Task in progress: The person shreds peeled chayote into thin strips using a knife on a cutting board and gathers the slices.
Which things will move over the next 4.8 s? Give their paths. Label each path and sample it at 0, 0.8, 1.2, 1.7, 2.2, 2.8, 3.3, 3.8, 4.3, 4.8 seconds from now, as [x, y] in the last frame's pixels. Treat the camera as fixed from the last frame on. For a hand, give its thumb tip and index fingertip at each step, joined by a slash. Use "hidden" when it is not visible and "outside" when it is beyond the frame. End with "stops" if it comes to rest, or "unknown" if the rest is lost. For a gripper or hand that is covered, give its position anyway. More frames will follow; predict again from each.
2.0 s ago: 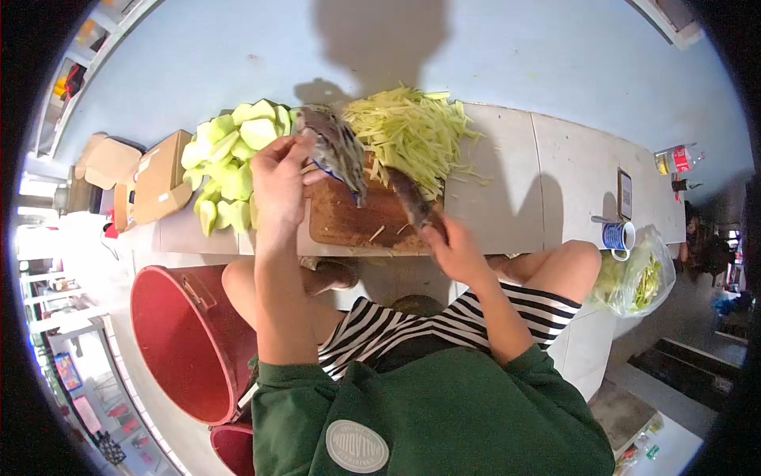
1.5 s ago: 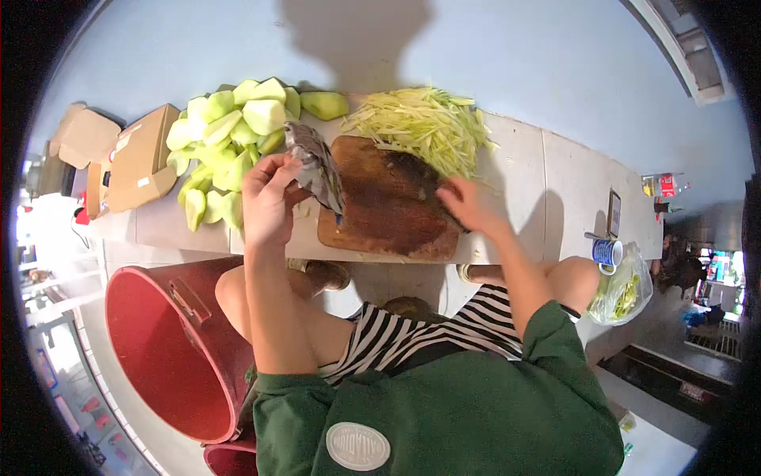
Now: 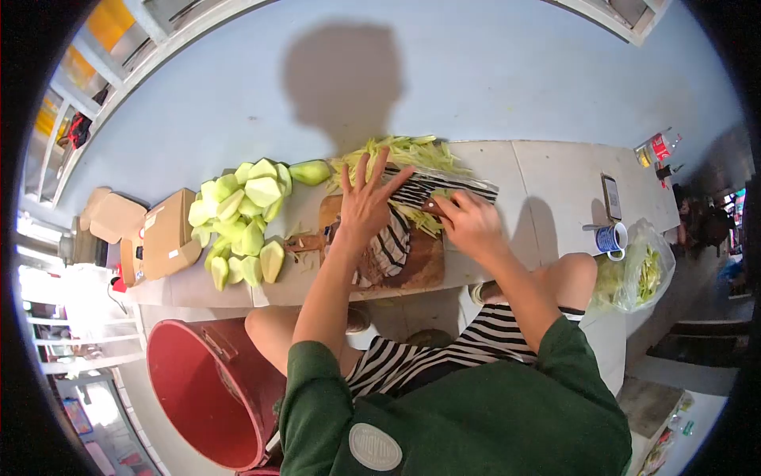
kitchen knife with wooden handle: [430, 190] [448, 184] [444, 195] [431, 235] [379, 256] [386, 257] [384, 257] [377, 258] [378, 256] [374, 249]
peeled chayote half: [309, 173] [320, 171] [320, 179] [306, 195] [338, 239] [362, 247] stops
left hand: [377, 195]/[413, 166] [310, 178]/[317, 157] [319, 197]/[317, 164] [318, 202]/[303, 192] [339, 243]/[321, 226] [365, 262]/[353, 250] [367, 261]/[356, 246] stops
right hand: [445, 216]/[438, 199] [464, 215]/[468, 198] [458, 224]/[463, 206] [440, 250]/[445, 233] [390, 286]/[396, 269] [399, 282]/[405, 268] [396, 285]/[403, 266] [396, 295]/[403, 271] [397, 288]/[405, 274] [388, 275]/[397, 266]

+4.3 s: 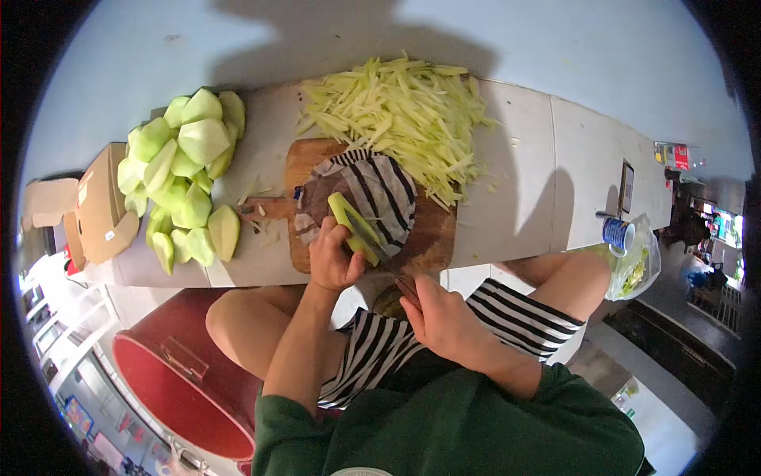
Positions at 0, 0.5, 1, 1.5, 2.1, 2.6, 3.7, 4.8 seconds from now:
kitchen knife with wooden handle: [379, 251] [371, 234] [377, 261] [367, 235] [375, 251] [372, 244] [378, 258] [376, 255]
right hand: [405, 303]/[417, 283] [391, 276]/[404, 264] [406, 317]/[420, 299] [387, 278]/[400, 267] [400, 306]/[418, 296] [390, 280]/[405, 270] [402, 303]/[419, 291] [399, 301]/[417, 293]

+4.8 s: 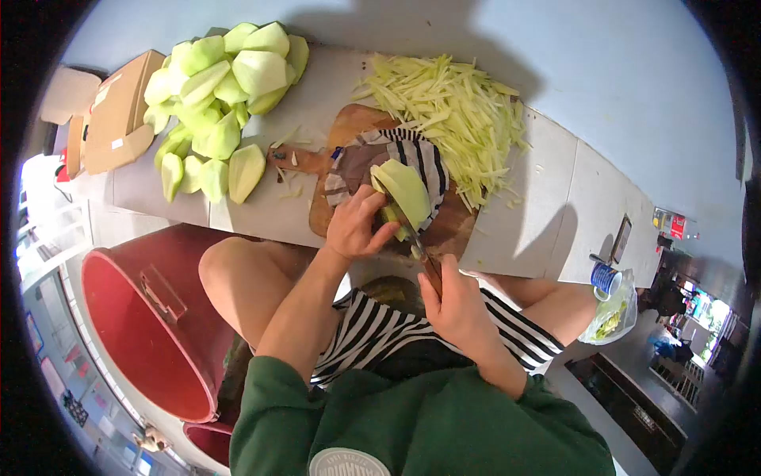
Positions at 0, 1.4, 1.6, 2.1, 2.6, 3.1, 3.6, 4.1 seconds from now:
kitchen knife with wooden handle: [409, 230] [408, 228] [403, 218] [400, 210] [401, 204] [479, 235] [491, 254] [491, 256]
peeled chayote half: [400, 195] [401, 194] [401, 193] [403, 192] [408, 191] [407, 196] [419, 200] [411, 203]
left hand: [395, 226]/[384, 197] [394, 221]/[383, 194] [394, 220]/[382, 192] [393, 215]/[384, 196] [390, 210]/[383, 198] [406, 204]/[389, 188] [437, 217]/[431, 179] [428, 213]/[422, 188]
right hand: [421, 279]/[439, 275] [419, 276]/[436, 272] [413, 263]/[431, 260] [408, 253]/[423, 249] [412, 241]/[425, 232] [480, 276]/[488, 269] [486, 292]/[488, 291] [484, 294]/[487, 290]

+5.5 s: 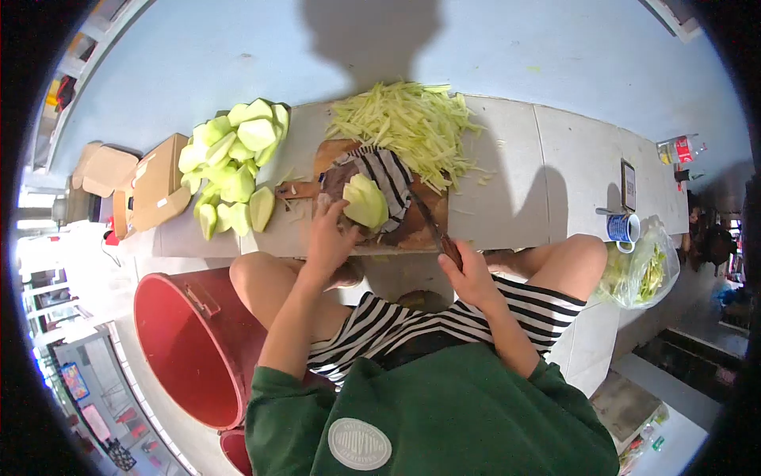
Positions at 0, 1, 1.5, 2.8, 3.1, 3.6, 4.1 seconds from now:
kitchen knife with wooden handle: [432, 224] [387, 200] [361, 190] [370, 196] [372, 195] [364, 208] [365, 200]
left hand: [352, 228]/[345, 204] [361, 217]/[366, 196] [368, 213]/[373, 191] [361, 220]/[363, 206] [360, 219]/[363, 203] [362, 220]/[367, 205] [356, 222]/[361, 209]
right hand: [441, 258]/[447, 248] [400, 228]/[413, 217] [382, 219]/[396, 208] [387, 220]/[400, 210] [386, 219]/[399, 209] [385, 227]/[398, 217] [383, 225]/[397, 215]

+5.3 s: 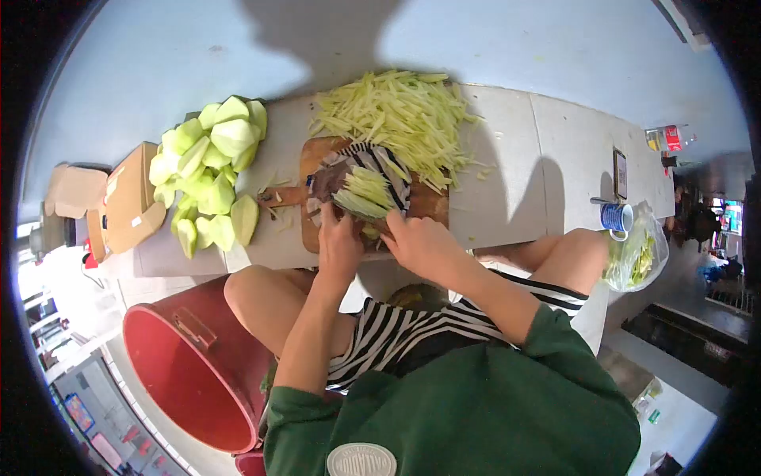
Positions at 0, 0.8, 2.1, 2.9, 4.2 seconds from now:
right hand: [385, 236]/[398, 223] [384, 237]/[398, 225] [382, 248]/[398, 237] [378, 244]/[393, 233] [377, 252]/[390, 240]

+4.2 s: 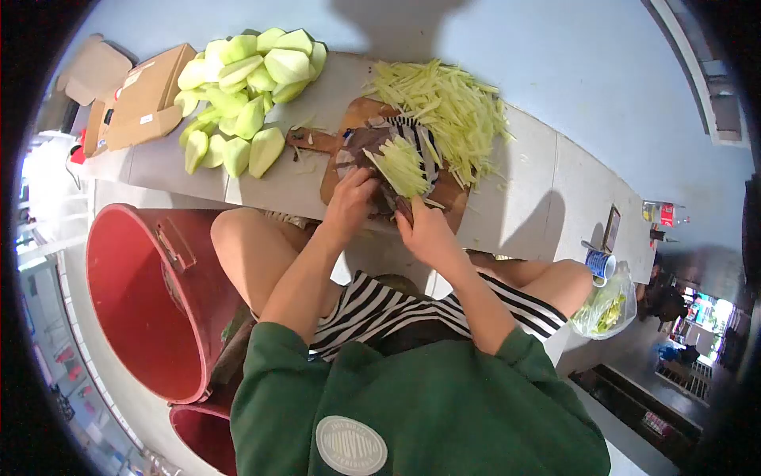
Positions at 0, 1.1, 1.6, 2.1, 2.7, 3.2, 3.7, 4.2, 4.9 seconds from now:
kitchen knife with wooden handle: [391, 194] [405, 181] [396, 186] [405, 193] [403, 189] [398, 196] [388, 194] [387, 190] [447, 171]
left hand: [371, 198]/[380, 183] [379, 181]/[377, 175] [372, 181]/[369, 176] [377, 177]/[373, 167] [380, 178]/[373, 177] [376, 183]/[376, 171] [367, 190]/[377, 173] [373, 183]/[376, 176] [378, 162]/[374, 168]
right hand: [400, 220]/[413, 213] [413, 207]/[425, 205] [405, 214]/[417, 214] [412, 223]/[429, 218] [412, 219]/[426, 216] [404, 226]/[421, 220] [393, 219]/[407, 215] [392, 216]/[407, 212] [451, 203]/[460, 204]

